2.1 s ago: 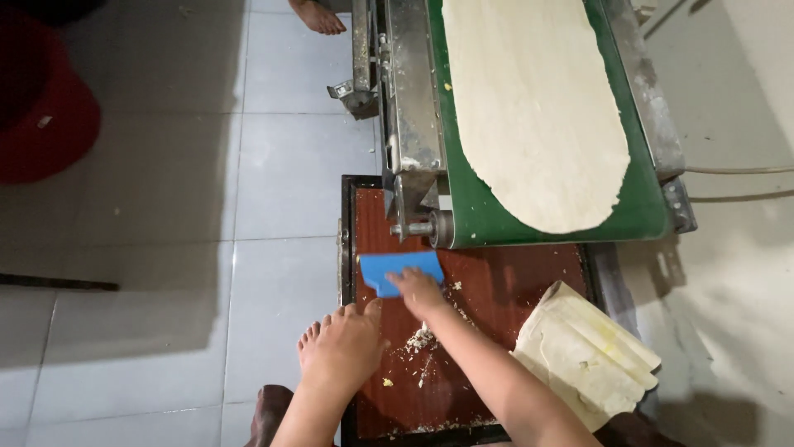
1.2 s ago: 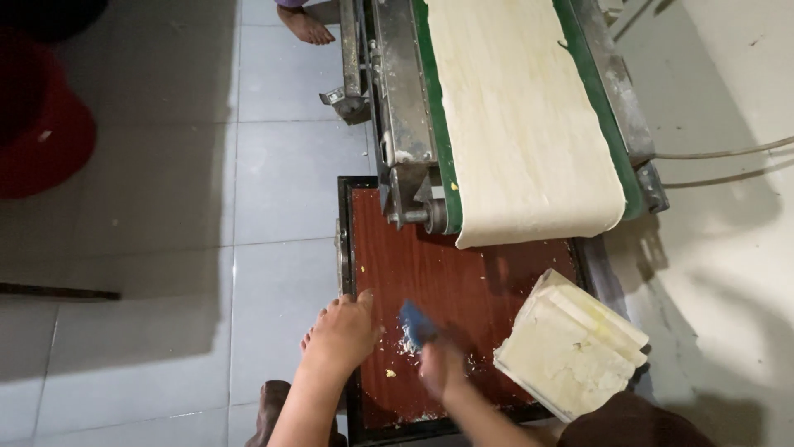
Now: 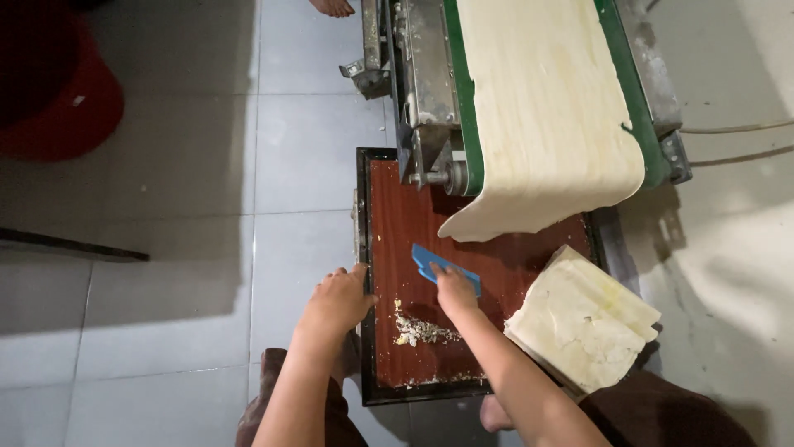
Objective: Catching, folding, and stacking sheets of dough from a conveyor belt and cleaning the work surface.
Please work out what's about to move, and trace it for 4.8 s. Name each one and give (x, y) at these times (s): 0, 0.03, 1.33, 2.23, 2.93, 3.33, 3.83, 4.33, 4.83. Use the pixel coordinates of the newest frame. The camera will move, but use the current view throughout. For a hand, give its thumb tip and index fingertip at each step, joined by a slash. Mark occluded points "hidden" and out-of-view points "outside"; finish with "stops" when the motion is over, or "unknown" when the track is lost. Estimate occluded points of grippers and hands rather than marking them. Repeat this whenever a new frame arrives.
blue plastic scraper: (444, 269) (441, 269) (461, 343) (483, 301) (430, 339) stops
long dough sheet: (548, 122) (548, 122) (548, 122) (548, 122) (548, 122) (539, 138) (526, 133) (514, 138) (528, 128)
pile of dough crumbs: (422, 330) (422, 330) (432, 330) (466, 237) (489, 240) hidden hidden hidden hidden
left hand: (374, 298)/(359, 275) (374, 298)/(358, 274) (372, 319)/(355, 287) (450, 250)/(453, 234) (458, 232)/(435, 202) (478, 220)/(465, 230) (456, 241)/(448, 251) (434, 261)/(425, 259) (459, 241)/(434, 220)
right hand: (442, 285)/(430, 270) (438, 284)/(426, 271) (468, 350)/(473, 342) (484, 300)/(496, 301) (578, 242)/(610, 206) (561, 233)/(578, 248) (540, 257)/(554, 268) (525, 267)/(536, 254) (536, 245)/(548, 258)

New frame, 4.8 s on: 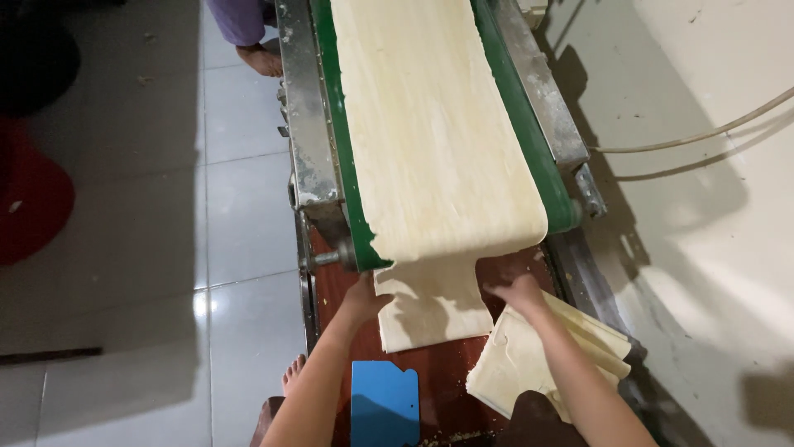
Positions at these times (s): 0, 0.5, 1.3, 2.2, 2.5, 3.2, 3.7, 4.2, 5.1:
left hand: (397, 299)/(374, 278) (411, 289)/(399, 262) (406, 304)/(398, 298) (394, 330)/(378, 314) (397, 320)/(383, 312) (419, 285)/(402, 263) (417, 288)/(405, 285) (410, 312)/(390, 319) (385, 347)/(378, 340)
right hand: (479, 291)/(496, 303) (501, 260)/(515, 247) (481, 293)/(497, 303) (475, 330)/(492, 299) (468, 319)/(487, 294) (500, 266)/(516, 255) (496, 273)/(500, 264) (478, 297)/(493, 309) (477, 321)/(495, 303)

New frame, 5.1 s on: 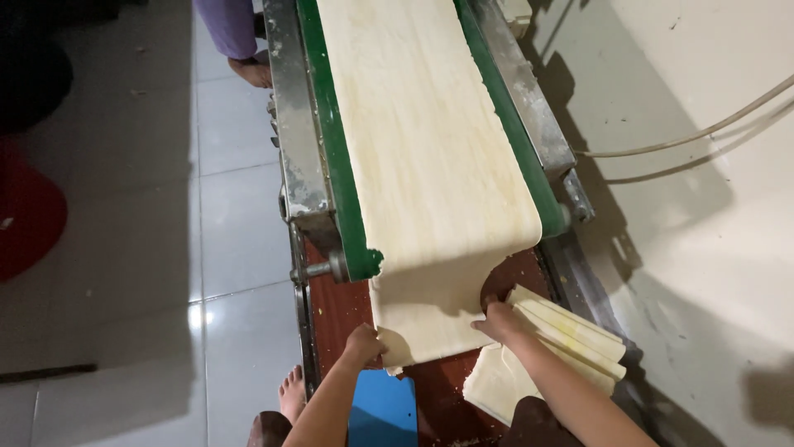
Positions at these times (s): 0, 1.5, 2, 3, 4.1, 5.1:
left hand: (380, 354)/(373, 347) (422, 295)/(401, 309) (402, 320)/(386, 335) (392, 357)/(376, 344) (407, 291)/(403, 294) (398, 338)/(385, 338)
right hand: (471, 325)/(489, 307) (488, 276)/(504, 284) (478, 302)/(497, 313) (470, 333)/(484, 321) (479, 281)/(489, 277) (469, 334)/(488, 318)

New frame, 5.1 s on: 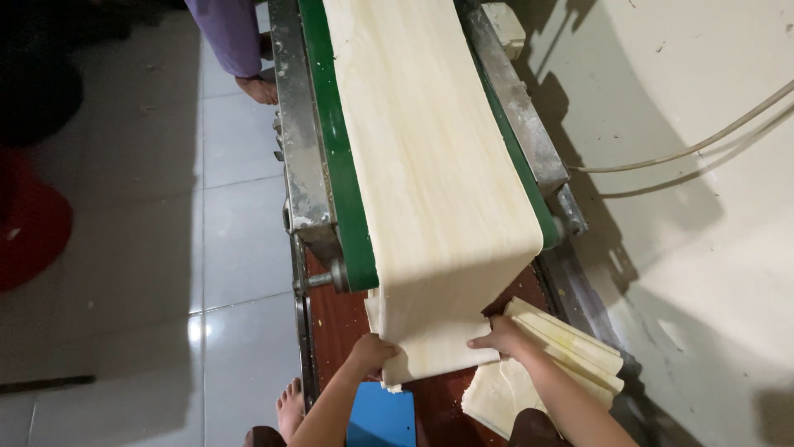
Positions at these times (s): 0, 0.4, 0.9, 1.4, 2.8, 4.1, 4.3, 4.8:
long dough sheet: (434, 195) (433, 196) (432, 197) (435, 196) (432, 198) (430, 215) stops
left hand: (398, 350)/(385, 349) (387, 363)/(372, 349) (410, 310)/(377, 279) (410, 301)/(398, 277) (401, 353)/(388, 357) (413, 308)/(382, 276) (415, 314)/(397, 299) (407, 336)/(397, 339)
right hand: (468, 346)/(487, 330) (471, 335)/(490, 319) (507, 290)/(521, 266) (495, 274)/(511, 265) (476, 345)/(486, 335) (487, 286)/(500, 260) (484, 297)/(489, 289) (470, 315)/(480, 320)

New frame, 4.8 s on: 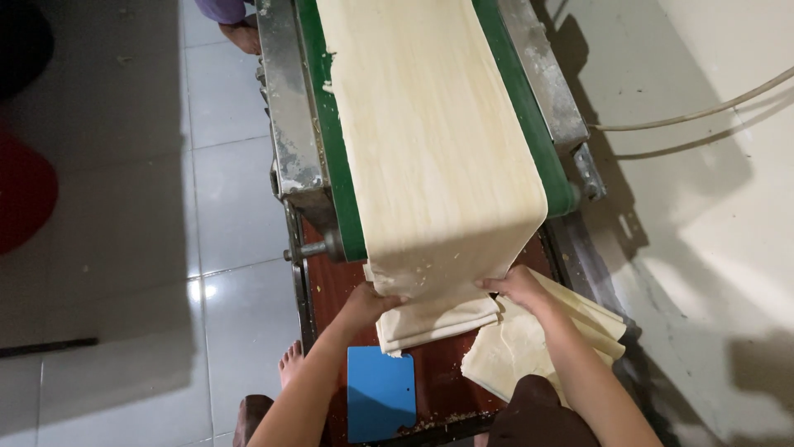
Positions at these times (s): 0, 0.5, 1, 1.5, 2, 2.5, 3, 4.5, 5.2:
left hand: (407, 302)/(396, 305) (414, 333)/(396, 334) (406, 345)/(388, 339) (393, 290)/(364, 269) (411, 272)/(379, 260) (406, 273)/(398, 264) (404, 283)/(376, 303) (398, 321)/(371, 319) (421, 263)/(393, 259)
right hand: (472, 281)/(482, 286) (471, 318)/(492, 299) (472, 330)/(498, 286) (481, 290)/(499, 295) (497, 245)/(509, 223) (496, 247)/(508, 238) (484, 268)/(491, 268) (473, 307)/(486, 300) (501, 242)/(509, 227)

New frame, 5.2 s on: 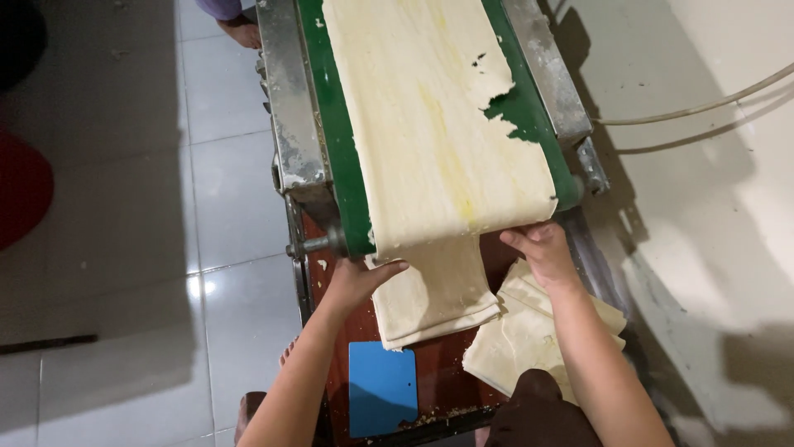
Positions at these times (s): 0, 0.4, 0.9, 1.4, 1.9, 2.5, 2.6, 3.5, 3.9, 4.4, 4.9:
long dough sheet: (437, 175) (436, 176) (439, 177) (441, 177) (440, 179) (440, 178) (441, 176) (441, 178) (429, 190) (405, 191) (418, 192)
left hand: (422, 260)/(393, 256) (404, 268)/(399, 261) (405, 309)/(377, 317) (411, 341)/(394, 333) (403, 340)/(391, 340) (390, 322)/(374, 308) (395, 299)/(369, 280) (413, 287)/(407, 276) (413, 297)/(398, 286) (409, 323)/(391, 328) (391, 297)/(363, 275)
right hand: (501, 238)/(509, 224) (495, 257)/(505, 249) (502, 293)/(503, 280) (477, 324)/(491, 302) (483, 308)/(498, 311) (491, 279)/(505, 258) (494, 272)/(519, 230) (491, 266)/(496, 257) (473, 278)/(490, 287) (471, 301)/(482, 287) (488, 277)/(494, 259)

